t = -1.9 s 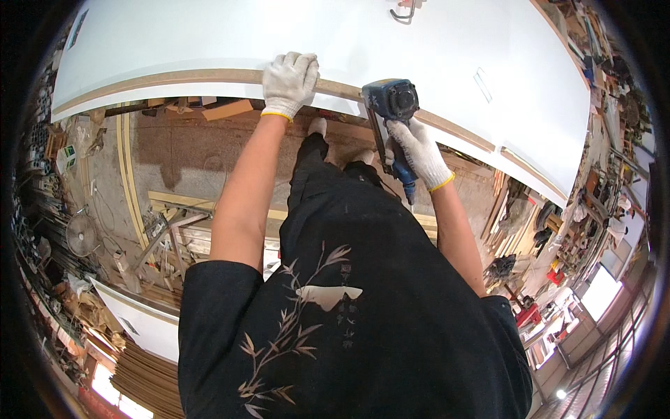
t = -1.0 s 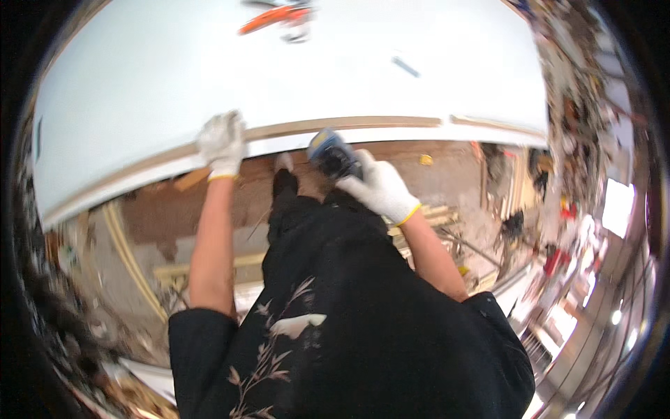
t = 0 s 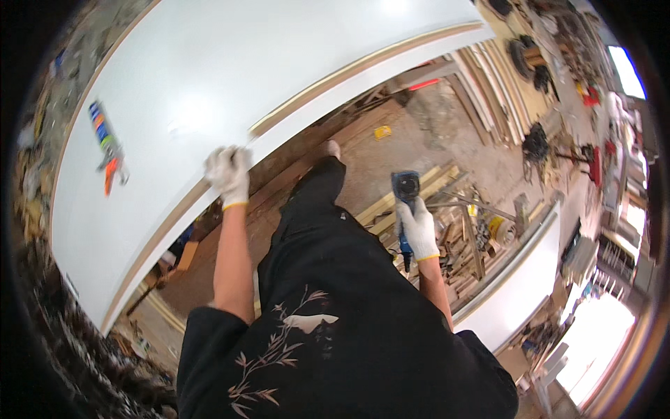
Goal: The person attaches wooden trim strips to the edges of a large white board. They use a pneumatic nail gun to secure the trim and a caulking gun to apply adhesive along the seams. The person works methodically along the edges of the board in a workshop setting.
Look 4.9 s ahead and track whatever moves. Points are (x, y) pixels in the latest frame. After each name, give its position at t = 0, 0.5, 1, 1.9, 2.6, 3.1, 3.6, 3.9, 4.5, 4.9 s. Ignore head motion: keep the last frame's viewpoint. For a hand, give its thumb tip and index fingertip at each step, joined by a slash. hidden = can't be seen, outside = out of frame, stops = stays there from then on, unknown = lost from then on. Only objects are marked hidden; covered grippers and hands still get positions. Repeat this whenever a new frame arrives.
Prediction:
blue pneumatic nail gun: (405, 199) (476, 113) (478, 12) outside stops
long wooden trim strip: (366, 62) (366, 62) (366, 62) (366, 62) (407, 41) (412, 38) (404, 56) stops
left hand: (239, 151)/(233, 149) (200, 164)/(203, 167) (242, 195)/(256, 194) (318, 160)/(320, 160) (339, 87)/(310, 91) (333, 83)/(328, 76) (322, 99)/(316, 88) (326, 97)/(317, 87) stops
right hand: (399, 204)/(404, 205) (470, 124)/(481, 125) (484, 24)/(482, 10) (475, 35)/(469, 27) (494, 20)/(486, 17) (494, 17)/(489, 21) (473, 32)/(469, 39) stops

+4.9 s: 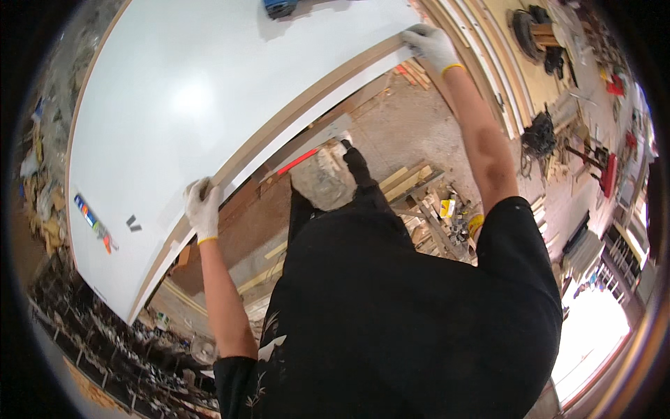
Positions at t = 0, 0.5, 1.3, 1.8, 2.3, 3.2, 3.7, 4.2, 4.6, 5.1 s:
long wooden trim strip: (277, 123) (277, 127) (264, 147) (268, 167) (272, 167) (261, 147) (254, 162) (252, 169) (246, 168) (269, 130)
left hand: (213, 188)/(205, 180) (223, 184)/(214, 177) (202, 177)/(183, 173) (214, 183)/(187, 174) (214, 182)/(187, 173) (214, 162)/(196, 153) (197, 201)/(179, 190) (197, 205)/(179, 192) (192, 210)/(177, 196) (205, 171)/(192, 155)
right hand: (401, 33)/(402, 34) (407, 32)/(408, 33) (365, 23)/(361, 1) (367, 38)/(359, 8) (366, 38)/(363, 6) (237, 125)/(228, 98) (249, 127)/(237, 98) (250, 132)/(235, 103) (230, 146)/(225, 115) (247, 118)/(249, 98)

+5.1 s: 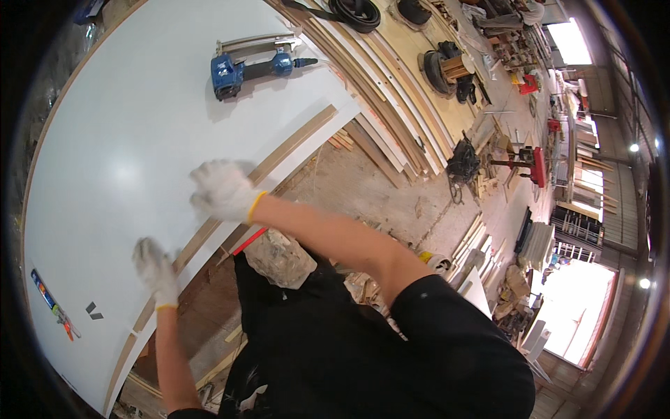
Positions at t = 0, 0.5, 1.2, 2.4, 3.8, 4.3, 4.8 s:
blue pneumatic nail gun: (251, 67) (242, 71) (389, 93) (371, 122) (266, 214) (253, 219) (203, 263)
left hand: (160, 256)/(145, 239) (302, 141)/(280, 114) (297, 143)/(294, 118) (296, 141)/(295, 120) (216, 221)/(201, 202) (223, 216)/(208, 197) (156, 282)/(139, 271)
right hand: (198, 200)/(199, 180) (265, 75)/(250, 57) (382, 109)/(381, 109) (369, 122)/(358, 130) (271, 211)/(272, 210) (258, 214)/(263, 205) (209, 256)/(221, 244)

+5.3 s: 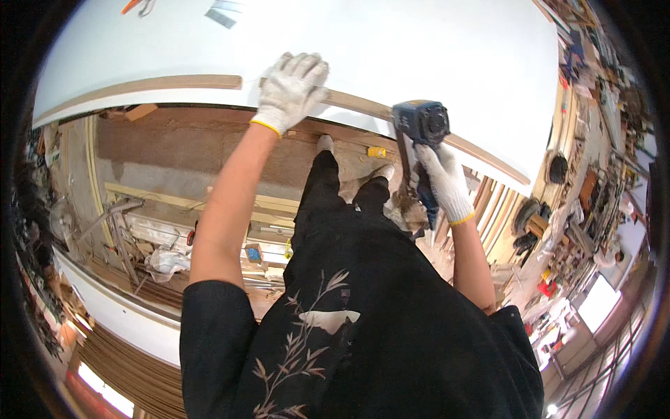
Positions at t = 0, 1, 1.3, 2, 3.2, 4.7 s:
blue pneumatic nail gun: (421, 140) (337, 92) (440, 158) (530, 211) (507, 191) (474, 170)
left hand: (323, 88)/(324, 62) (287, 164)/(275, 153) (288, 108)/(265, 88) (268, 97)/(237, 69) (280, 108)/(251, 72) (296, 111)/(262, 75)
right hand: (420, 147)/(414, 153) (332, 98)/(344, 111) (439, 168)/(436, 166) (535, 211)/(523, 211) (512, 190)/(501, 191) (475, 171)/(466, 175)

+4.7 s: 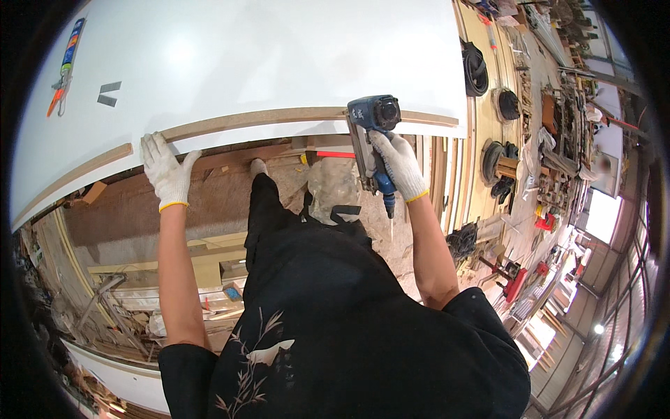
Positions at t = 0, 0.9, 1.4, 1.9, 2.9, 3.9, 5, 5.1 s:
blue pneumatic nail gun: (374, 133) (329, 126) (301, 123) (289, 121) (238, 122) (195, 120) (288, 107) (301, 105)
left hand: (194, 152)/(154, 133) (203, 147)/(160, 130) (207, 146)/(164, 129) (210, 143)/(166, 127) (211, 144)/(172, 124) (205, 162)/(177, 140) (248, 178)/(228, 178) (236, 179)/(220, 179)
right hand: (373, 133)/(369, 142) (325, 131)/(327, 139) (297, 132)/(303, 138) (285, 130)/(293, 136) (230, 126)/(245, 137) (186, 127)/(209, 134) (298, 98)/(276, 101) (316, 96)/(298, 93)

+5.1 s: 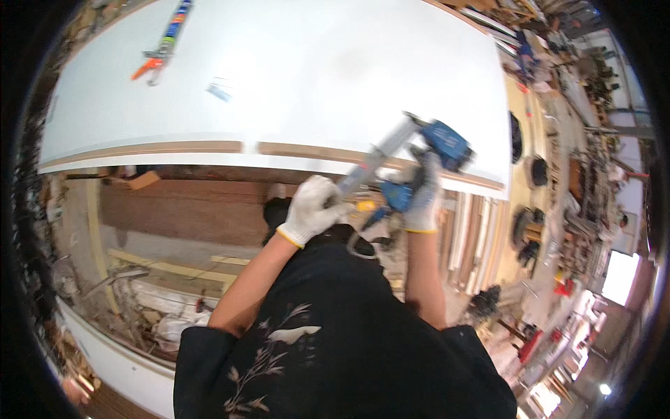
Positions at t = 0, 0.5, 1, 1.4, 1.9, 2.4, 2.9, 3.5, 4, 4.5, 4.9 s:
blue pneumatic nail gun: (419, 159) (411, 192) (389, 200) (389, 192) (392, 199) (401, 218) (390, 206) (357, 194) (348, 192) (334, 187) (324, 186)
gray strip of nails: (219, 93) (234, 96) (234, 94) (318, 100) (375, 156) hidden hidden hidden hidden hidden hidden
left hand: (348, 204)/(335, 201) (231, 97)/(236, 90) (227, 98)/(221, 96) (305, 110)/(301, 110) (384, 169)/(375, 161) (347, 186)/(341, 173) (338, 163)/(342, 170) (235, 125)/(232, 122) stops
right hand: (432, 156)/(413, 150) (436, 194)/(420, 181) (407, 200)/(392, 191) (399, 193)/(388, 188) (402, 199)/(387, 202) (419, 226)/(398, 217) (420, 216)/(394, 203) (351, 194)/(345, 204) (343, 192)/(338, 199) (330, 188)/(325, 196) (318, 189)/(319, 193)

